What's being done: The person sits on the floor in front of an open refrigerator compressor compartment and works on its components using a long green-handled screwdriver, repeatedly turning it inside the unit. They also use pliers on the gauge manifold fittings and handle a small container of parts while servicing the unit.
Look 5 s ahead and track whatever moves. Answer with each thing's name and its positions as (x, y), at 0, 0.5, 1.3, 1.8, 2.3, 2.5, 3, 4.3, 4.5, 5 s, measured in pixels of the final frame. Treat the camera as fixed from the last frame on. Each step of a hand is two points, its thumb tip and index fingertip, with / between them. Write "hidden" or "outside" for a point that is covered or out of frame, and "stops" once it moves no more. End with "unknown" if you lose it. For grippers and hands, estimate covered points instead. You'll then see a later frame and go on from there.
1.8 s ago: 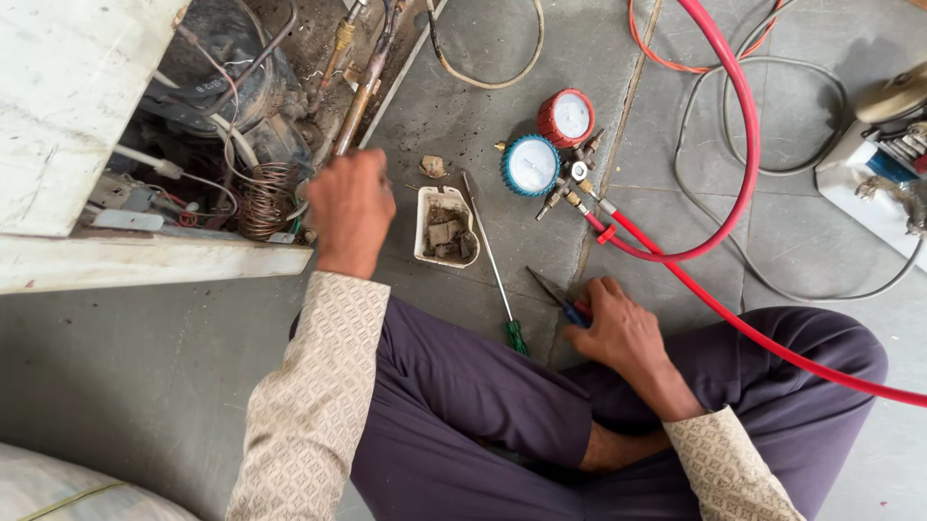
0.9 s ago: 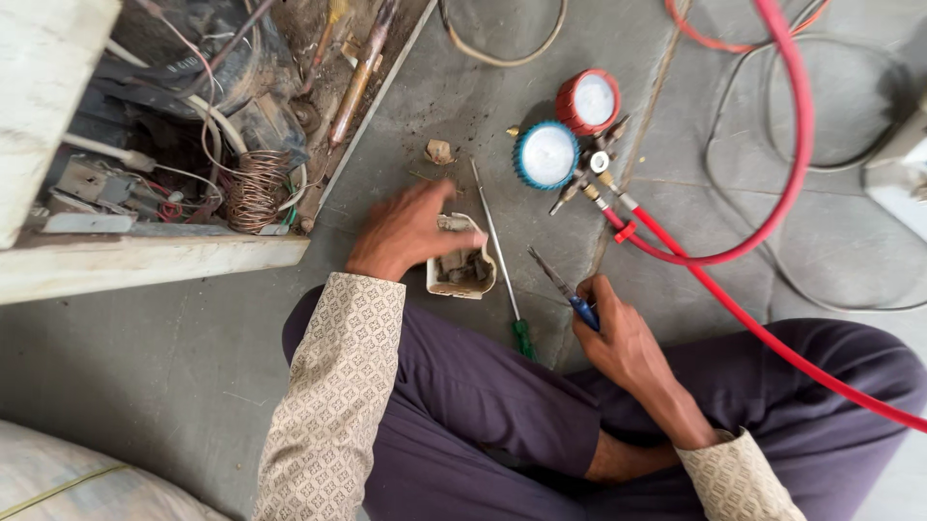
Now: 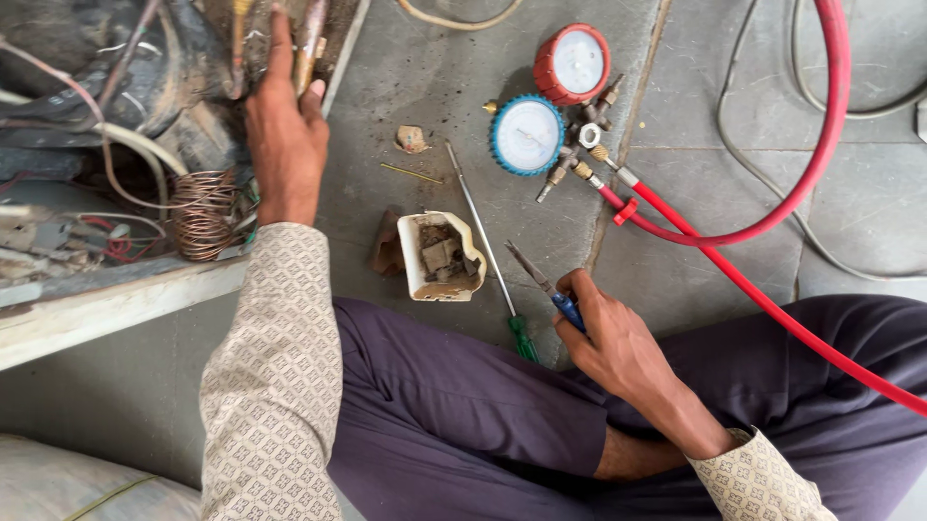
long green-handled screwdriver: (490, 255) (490, 255) (490, 255) (490, 255) (499, 234) (512, 244) (482, 218) (451, 230) (455, 218) (453, 221)
red and blue long-nose pliers: (561, 300) (562, 297) (562, 282) (576, 283) (537, 295) (543, 293) (563, 277) (555, 251) stops
left hand: (315, 87)/(269, 8) (351, 41)/(285, 11) (345, 17)/(292, 1) (355, 40)/outside (376, 48)/outside (395, 59)/outside (442, 117)/(449, 104) (264, 120)/(191, 103) (177, 71)/(56, 48) (103, 63)/outside
right hand: (559, 318)/(569, 292) (559, 318)/(569, 294) (558, 311)/(574, 294) (568, 304)/(579, 278) (520, 320)/(547, 281) (535, 308)/(549, 274) (540, 293)/(531, 261) (547, 291)/(532, 282) (544, 288)/(528, 279) (536, 285)/(521, 281)

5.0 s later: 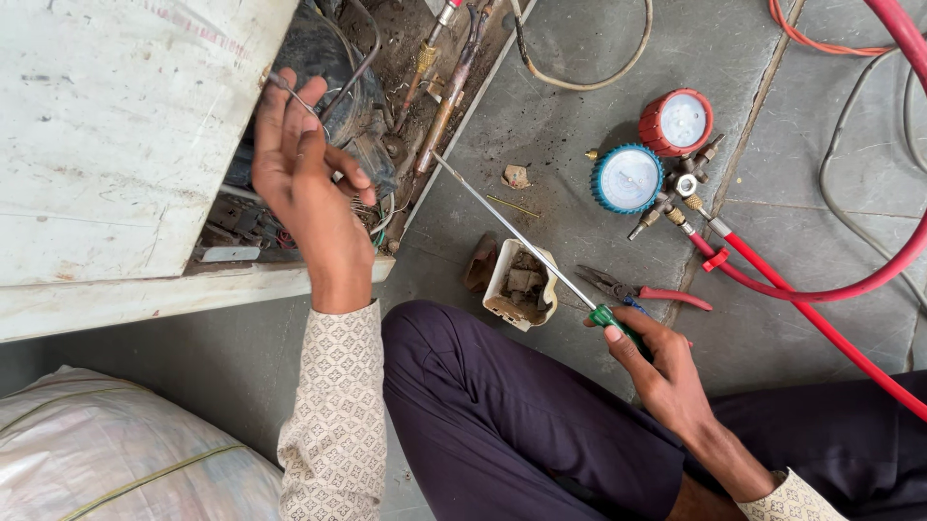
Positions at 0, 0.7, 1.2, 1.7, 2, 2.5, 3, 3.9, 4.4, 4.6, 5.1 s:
long green-handled screwdriver: (542, 259) (534, 260) (543, 274) (538, 287) (539, 292) (552, 305) (555, 288) (550, 281) (551, 288) stops
left hand: (309, 121)/(282, 70) (330, 126)/(241, 57) (334, 127)/(237, 69) (387, 174)/(310, 143) (426, 188)/(363, 147) (382, 184)/(285, 165) (351, 165)/(245, 151) (334, 151)/(248, 149) (402, 162)/(292, 127) (385, 148)/(280, 95) (374, 139)/(287, 98)
right hand: (609, 329)/(594, 325) (601, 342)/(581, 337) (610, 361)/(592, 357) (599, 360)/(603, 345) (600, 365)/(601, 348) (620, 385)/(619, 361) (620, 364)/(623, 343) (615, 349)/(620, 326) (604, 346)/(610, 325) (598, 343)/(604, 324) (594, 343)/(599, 323)

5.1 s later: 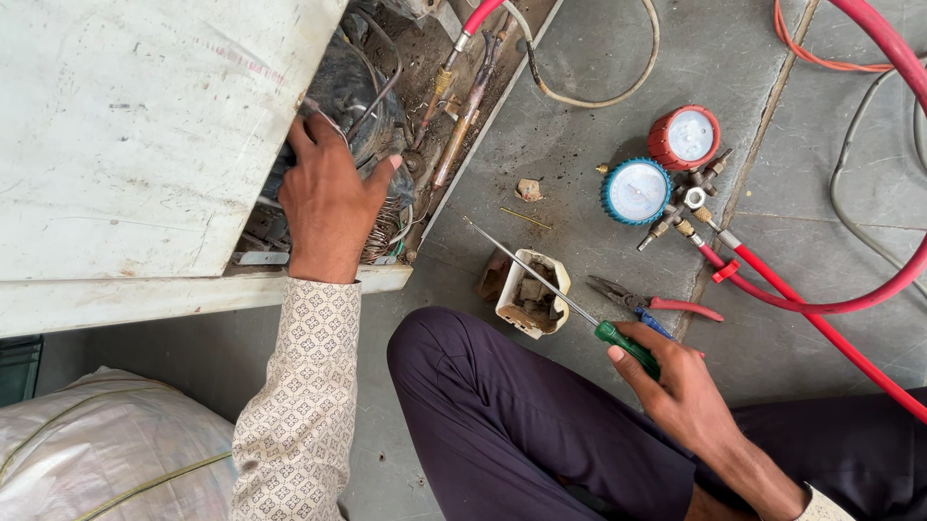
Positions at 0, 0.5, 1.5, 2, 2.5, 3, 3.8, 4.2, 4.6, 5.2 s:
long green-handled screwdriver: (562, 297) (562, 299) (555, 294) (557, 285) (569, 277) (565, 279) (564, 282) (563, 281) stops
left hand: (397, 155)/(316, 117) (383, 173)/(336, 121) (360, 140)/(339, 121) (362, 156)/(331, 127) (489, 206)/(439, 206) (419, 170)/(418, 199) (395, 159)/(414, 193) (394, 165)/(418, 190) (397, 165)/(429, 194) (421, 179)/(395, 224)
right hand: (611, 352)/(616, 332) (605, 353)/(615, 335) (606, 353)/(612, 333) (613, 348)/(617, 329) (621, 340)/(628, 318) (620, 344)/(625, 322) (617, 342)/(625, 321) (620, 345)/(624, 322) (624, 342)/(627, 320) (630, 342)/(632, 321)

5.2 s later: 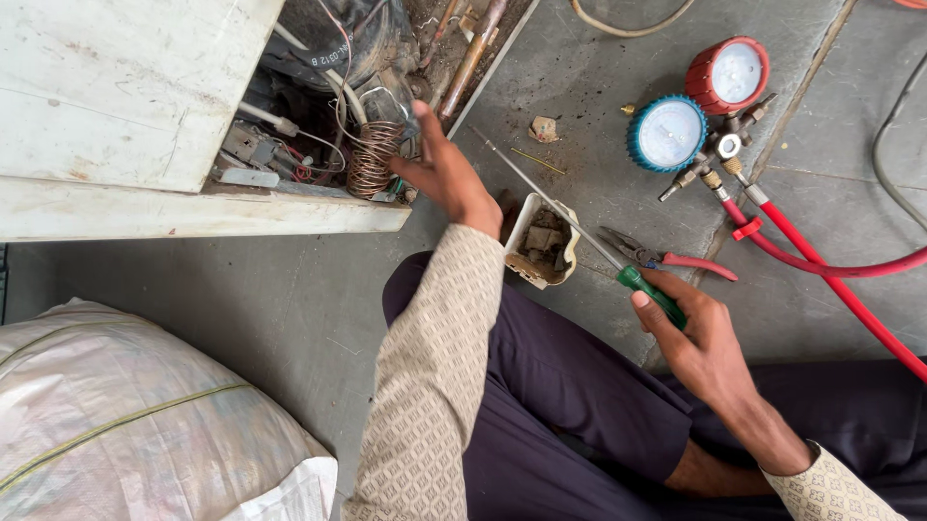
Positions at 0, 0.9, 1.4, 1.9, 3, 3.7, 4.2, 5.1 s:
long green-handled screwdriver: (577, 227) (598, 229) (634, 190) (540, 265) (522, 254) (523, 258) (521, 267) (523, 259)
left hand: (425, 109)/(391, 162) (481, 109)/(401, 136) (492, 169)/(458, 140) (410, 213)/(404, 206) (484, 217)/(455, 208) (455, 187)/(467, 210) (442, 189)/(462, 195) (433, 182)/(448, 187)
right hand: (638, 300)/(640, 279) (652, 296)/(645, 284) (677, 274)/(656, 286) (608, 319)/(611, 319) (595, 315)/(587, 334) (591, 307)/(579, 319) (583, 314)/(570, 315) (581, 317)/(580, 295)

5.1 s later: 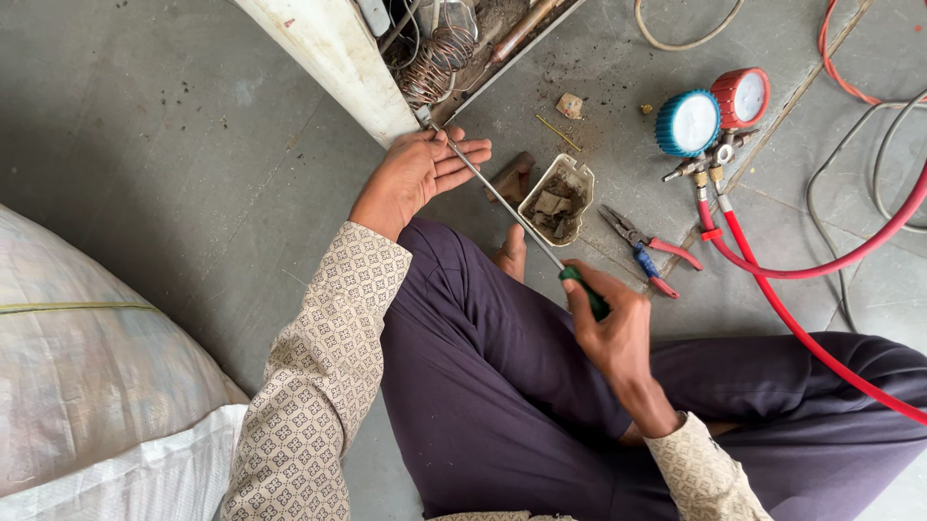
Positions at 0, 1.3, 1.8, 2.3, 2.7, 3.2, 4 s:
long green-handled screwdriver: (521, 221) (515, 225) (508, 246) (501, 263) (505, 238) stops
left hand: (443, 130)/(457, 139) (432, 143)/(441, 141) (415, 159)/(432, 149) (402, 156)/(416, 150) (406, 152)/(419, 143) (413, 130)/(423, 133) (408, 136)/(418, 135)
right hand: (569, 280)/(563, 264) (572, 279)/(561, 265) (562, 306)/(556, 278) (563, 322)/(545, 310) (565, 294)/(547, 292) (555, 293)/(550, 286) (544, 303)/(545, 279)

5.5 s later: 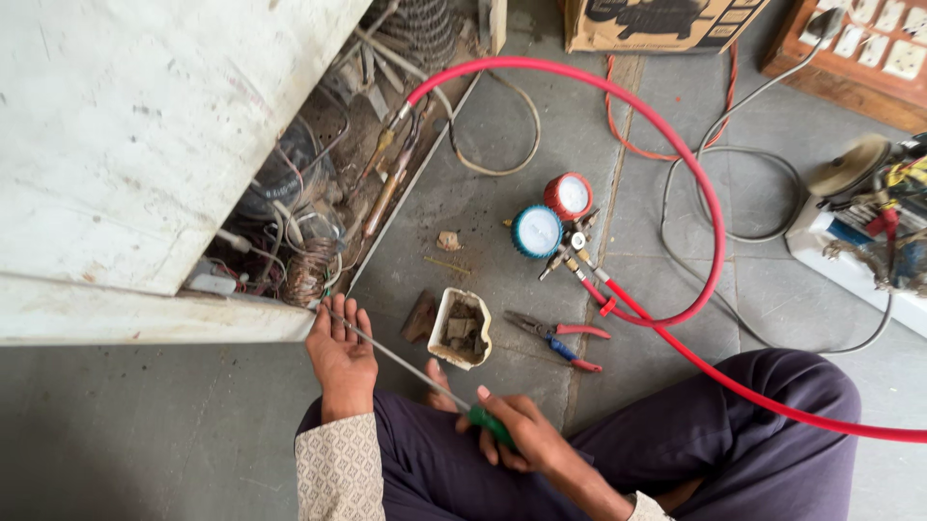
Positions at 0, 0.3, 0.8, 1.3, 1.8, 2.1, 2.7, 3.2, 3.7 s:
long green-handled screwdriver: (422, 376) (423, 373) (425, 363) (424, 356) (427, 362) stops
left hand: (318, 308)/(328, 301) (316, 304)/(325, 298) (320, 300)/(330, 287) (326, 303)/(337, 283) stops
right hand: (484, 396)/(469, 428) (472, 406)/(461, 399) (483, 399)/(469, 388) (489, 394)/(475, 382) (488, 389)/(469, 396) (490, 385)/(468, 405) (489, 401)/(472, 384) (491, 394)/(476, 414) (485, 389)/(471, 417)

